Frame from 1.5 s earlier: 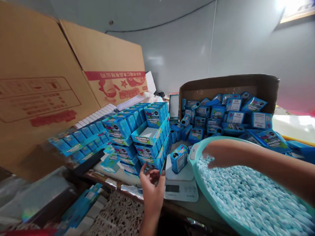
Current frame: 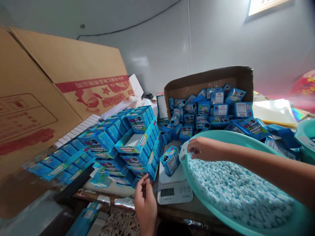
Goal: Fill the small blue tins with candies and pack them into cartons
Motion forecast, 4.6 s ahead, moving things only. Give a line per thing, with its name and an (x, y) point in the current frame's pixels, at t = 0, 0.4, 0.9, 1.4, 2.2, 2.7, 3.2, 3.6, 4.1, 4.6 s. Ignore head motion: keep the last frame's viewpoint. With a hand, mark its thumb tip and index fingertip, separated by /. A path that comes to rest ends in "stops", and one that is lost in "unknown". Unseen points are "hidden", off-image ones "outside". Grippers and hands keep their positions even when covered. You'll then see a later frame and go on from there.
left hand: (149, 179)/(147, 176) (149, 181)/(148, 176) (150, 180)/(149, 176) (153, 180)/(150, 176) (153, 180)/(152, 176) (155, 181)/(153, 178) (208, 180)/(204, 167) (219, 192)/(224, 193) (220, 182)/(228, 179) (167, 155)/(166, 153)
right hand: (194, 157)/(191, 156) (171, 154)/(166, 157) (194, 159)/(184, 154) (187, 153)/(188, 153) (210, 181)/(196, 168) (214, 181)/(207, 184) (204, 163)/(200, 163) (206, 158)/(204, 155) (203, 159)/(202, 155) (201, 161)/(202, 153)

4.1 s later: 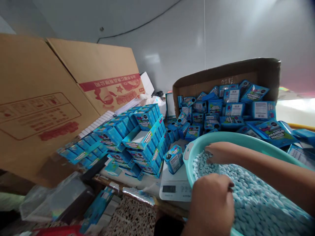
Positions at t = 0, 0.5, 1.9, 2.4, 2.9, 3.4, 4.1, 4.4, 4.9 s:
small blue candy tin: (174, 159) (174, 159) (174, 159) (173, 160) (127, 119) (138, 122) stops
left hand: (222, 188)/(232, 186) (169, 154)/(169, 151) unknown
right hand: (208, 161)/(208, 156) (205, 163)/(207, 155) (207, 167)/(203, 156) (205, 166)/(202, 153) (206, 167)/(202, 154) (206, 169)/(200, 152) unknown

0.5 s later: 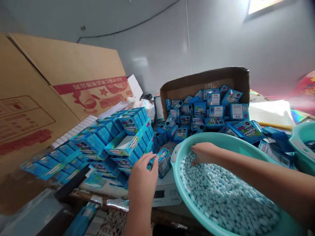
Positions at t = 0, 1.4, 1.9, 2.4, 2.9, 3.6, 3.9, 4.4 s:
small blue candy tin: (163, 163) (163, 163) (162, 164) (110, 126) (124, 128) stops
right hand: (193, 164)/(195, 155) (195, 168)/(192, 157) (193, 167)/(191, 155) stops

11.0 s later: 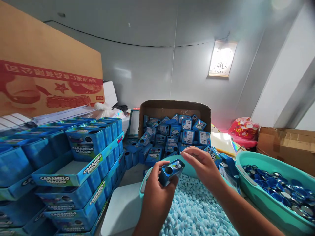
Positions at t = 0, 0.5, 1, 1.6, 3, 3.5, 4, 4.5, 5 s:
small blue candy tin: (171, 171) (169, 172) (170, 174) (169, 178) (168, 170) stops
handful of pale blue candies: hidden hidden hidden hidden hidden hidden hidden (172, 210) (177, 196)
left hand: (177, 175)/(169, 164) (175, 175)/(169, 165) (175, 178)/(169, 165) (179, 180)/(176, 168) (173, 173)/(164, 162) (174, 174)/(164, 162) stops
right hand: (182, 155)/(181, 159) (177, 163)/(175, 164) (177, 164)/(174, 167) (172, 170)/(171, 175) unknown

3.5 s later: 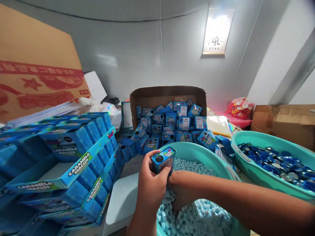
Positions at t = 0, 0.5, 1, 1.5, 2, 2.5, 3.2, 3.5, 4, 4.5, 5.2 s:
small blue candy tin: (163, 160) (161, 159) (161, 160) (161, 160) (166, 162) (177, 174) (181, 176) stops
handful of pale blue candies: hidden hidden (171, 194) (174, 182) (181, 171) (185, 158) (181, 151) stops
left hand: (169, 162)/(159, 151) (168, 161)/(157, 151) (168, 161)/(157, 151) (167, 162)/(156, 151) (175, 169)/(165, 155) (182, 181)/(183, 167) (183, 186)/(184, 169) stops

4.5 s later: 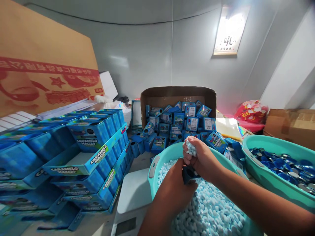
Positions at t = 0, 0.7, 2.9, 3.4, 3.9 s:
handful of pale blue candies: (191, 149) (190, 151) (196, 149) (192, 157) (191, 153)

